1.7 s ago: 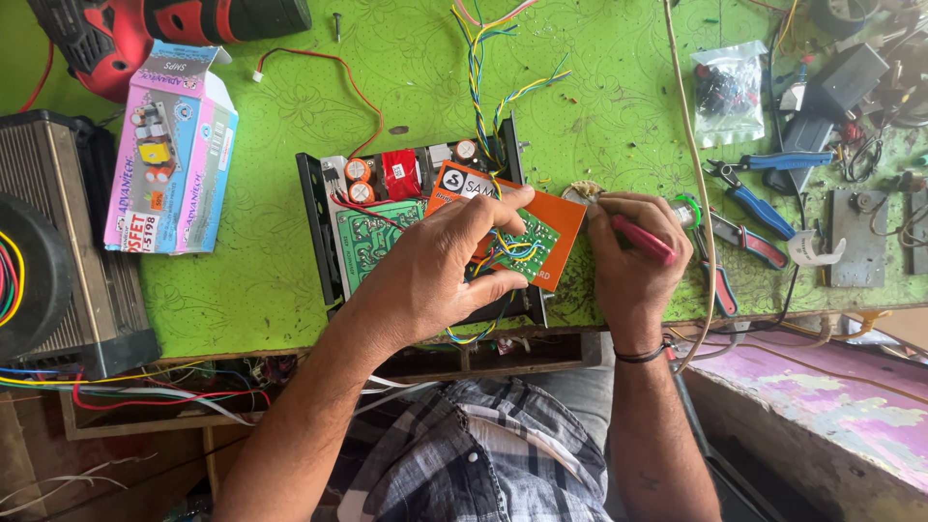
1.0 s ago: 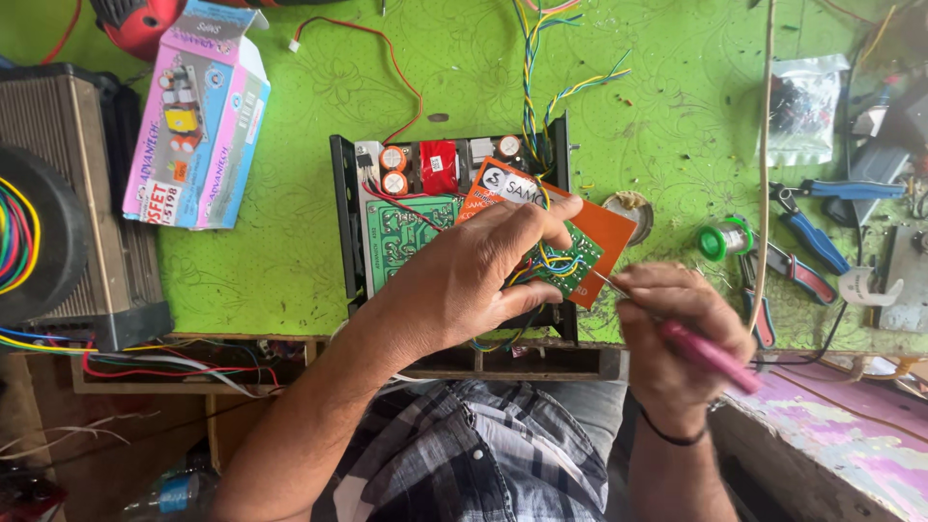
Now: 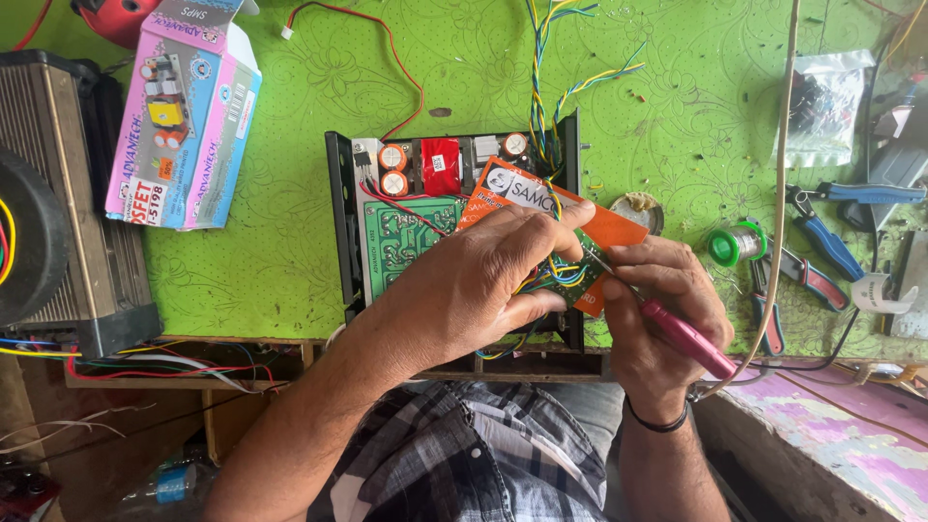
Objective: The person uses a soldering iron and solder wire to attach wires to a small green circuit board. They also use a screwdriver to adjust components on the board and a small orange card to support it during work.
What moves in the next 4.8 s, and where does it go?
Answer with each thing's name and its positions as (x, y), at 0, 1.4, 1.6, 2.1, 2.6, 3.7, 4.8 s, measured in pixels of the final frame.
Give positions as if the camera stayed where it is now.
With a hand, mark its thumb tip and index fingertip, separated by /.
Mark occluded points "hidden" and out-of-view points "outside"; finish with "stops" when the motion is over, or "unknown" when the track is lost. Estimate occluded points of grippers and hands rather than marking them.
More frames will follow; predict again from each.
small red-handled screwdriver: (667, 322) (673, 263) stops
small green circuit board with wires: (573, 268) (556, 257) stops
left hand: (564, 311)/(580, 227) (541, 338)/(536, 241) (454, 368)/(424, 302) (304, 235)/(296, 232) (288, 244)/(278, 238) (302, 262)/(296, 259) (733, 273)/(743, 253)
right hand: (604, 278)/(619, 276) (659, 298)/(696, 268) (704, 316)/(730, 292) (740, 327)/(755, 308) unknown

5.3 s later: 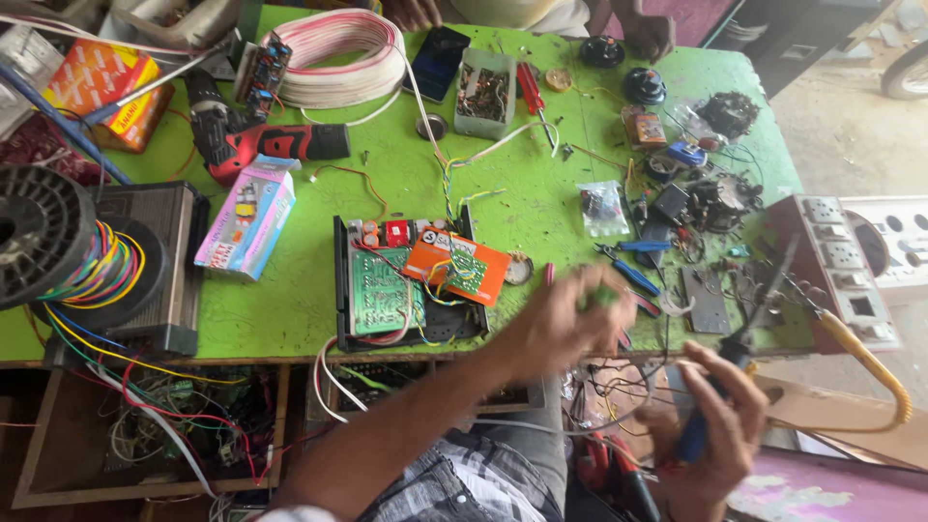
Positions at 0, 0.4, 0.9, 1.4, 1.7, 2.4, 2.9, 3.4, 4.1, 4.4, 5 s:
green spool of solder wire: (602, 297) (529, 369) (528, 385) (489, 376) (410, 318) hidden hidden (428, 323) (412, 317) (433, 282) (425, 288)
blue-handled soldering iron: (729, 358) (618, 325) (617, 327) (611, 334) (740, 392) (746, 392) (726, 422) (701, 450) (665, 411) (634, 381) (589, 377)
small green circuit board with wires: (465, 271) (465, 271) (465, 271) (465, 271) (465, 271) (465, 271) (465, 271) (465, 271) (465, 271) (465, 271) (462, 294)
left hand: (631, 304)/(632, 310) (545, 353)/(554, 366) (555, 403)/(554, 388) (529, 383)/(528, 376) (451, 311)/(450, 305) (524, 274)/(516, 266) (517, 240)/(523, 242) (473, 320)/(467, 321) (451, 304)/(440, 303) (460, 274)/(451, 269) (451, 283)/(441, 280)
right hand: (637, 403)/(686, 372) (553, 392)/(563, 371) (557, 390)/(566, 374) (589, 390)/(594, 374) (748, 426)/(755, 419) (772, 477)/(790, 448) (772, 489)/(777, 456) (773, 492)/(745, 469) (729, 464)/(722, 436) (693, 399)/(688, 393) (635, 399)/(640, 377)

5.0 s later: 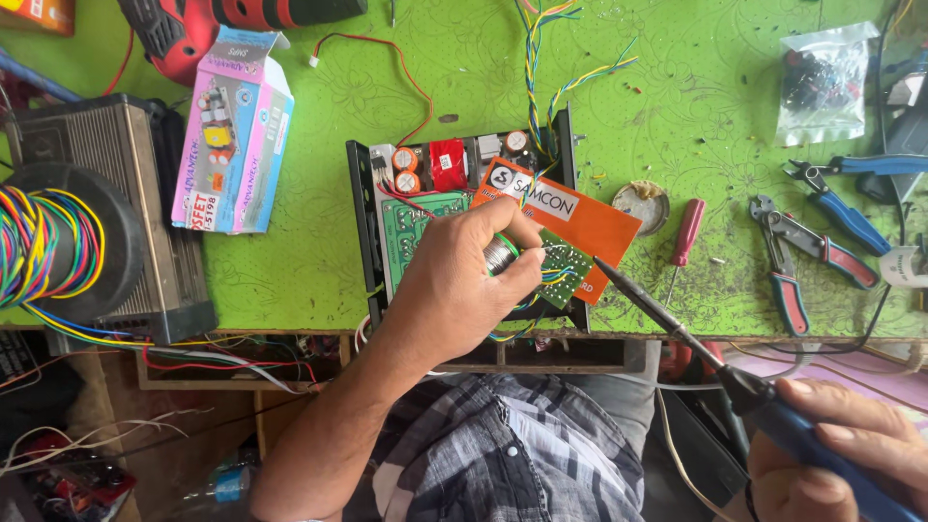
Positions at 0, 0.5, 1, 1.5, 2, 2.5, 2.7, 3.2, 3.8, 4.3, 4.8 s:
green spool of solder wire: (500, 254) (506, 263) (506, 266) (514, 268) (518, 269) stops
blue-handled soldering iron: (742, 387) (725, 229) (742, 260) (740, 415) (701, 397) (694, 399) (684, 399) (680, 396) stops
left hand: (542, 255)/(527, 248) (550, 269)/(534, 259) (546, 265)/(534, 257) (551, 272)/(531, 265) stops
right hand: (825, 449)/(839, 413) (606, 313)/(623, 282) (617, 314)/(632, 278) (800, 486)/(819, 459) (743, 465)/(762, 433) (720, 461)/(744, 437) (709, 464)/(737, 439) (707, 461)/(735, 438) (701, 462)/(731, 439) (705, 459)/(733, 439) (693, 463)/(722, 446)

